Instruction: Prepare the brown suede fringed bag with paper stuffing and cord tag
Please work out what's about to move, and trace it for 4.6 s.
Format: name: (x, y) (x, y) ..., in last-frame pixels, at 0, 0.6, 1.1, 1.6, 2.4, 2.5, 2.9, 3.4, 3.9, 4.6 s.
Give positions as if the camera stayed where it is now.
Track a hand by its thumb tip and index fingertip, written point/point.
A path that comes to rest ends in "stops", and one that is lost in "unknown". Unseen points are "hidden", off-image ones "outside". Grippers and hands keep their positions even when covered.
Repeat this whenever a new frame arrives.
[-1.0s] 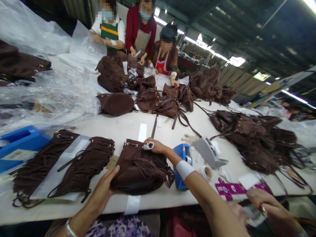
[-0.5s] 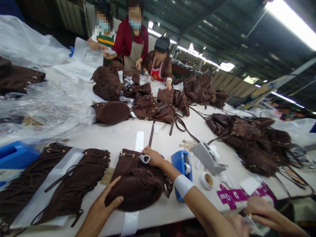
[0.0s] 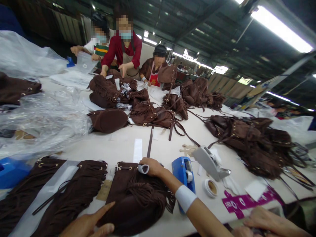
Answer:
brown suede fringed bag: (137, 197) (138, 181) (138, 179) (139, 176) (139, 172) (140, 169) (136, 155) (137, 154) (139, 173) (137, 180)
long white paper strip: (138, 151) (138, 154) (137, 155) (138, 152) (139, 146) (140, 145) (140, 143) (140, 142) (142, 138) (142, 138)
left hand: (111, 211)/(113, 201) (136, 150)/(140, 138) (139, 146)/(140, 142) (143, 140)/(140, 138) (144, 132)/(143, 131) (144, 131)/(143, 130) (144, 129)/(143, 127) (144, 126)/(143, 125) (136, 161)/(137, 151) (144, 178)/(149, 165)
right hand: (141, 170)/(141, 168) (140, 169)/(141, 169) (139, 168)/(141, 169) (141, 163)/(142, 163) (140, 156)/(140, 156) (141, 155)/(141, 155) (141, 153)/(141, 154) (142, 155)/(140, 153) (145, 152)/(143, 150) (154, 182)/(153, 173)

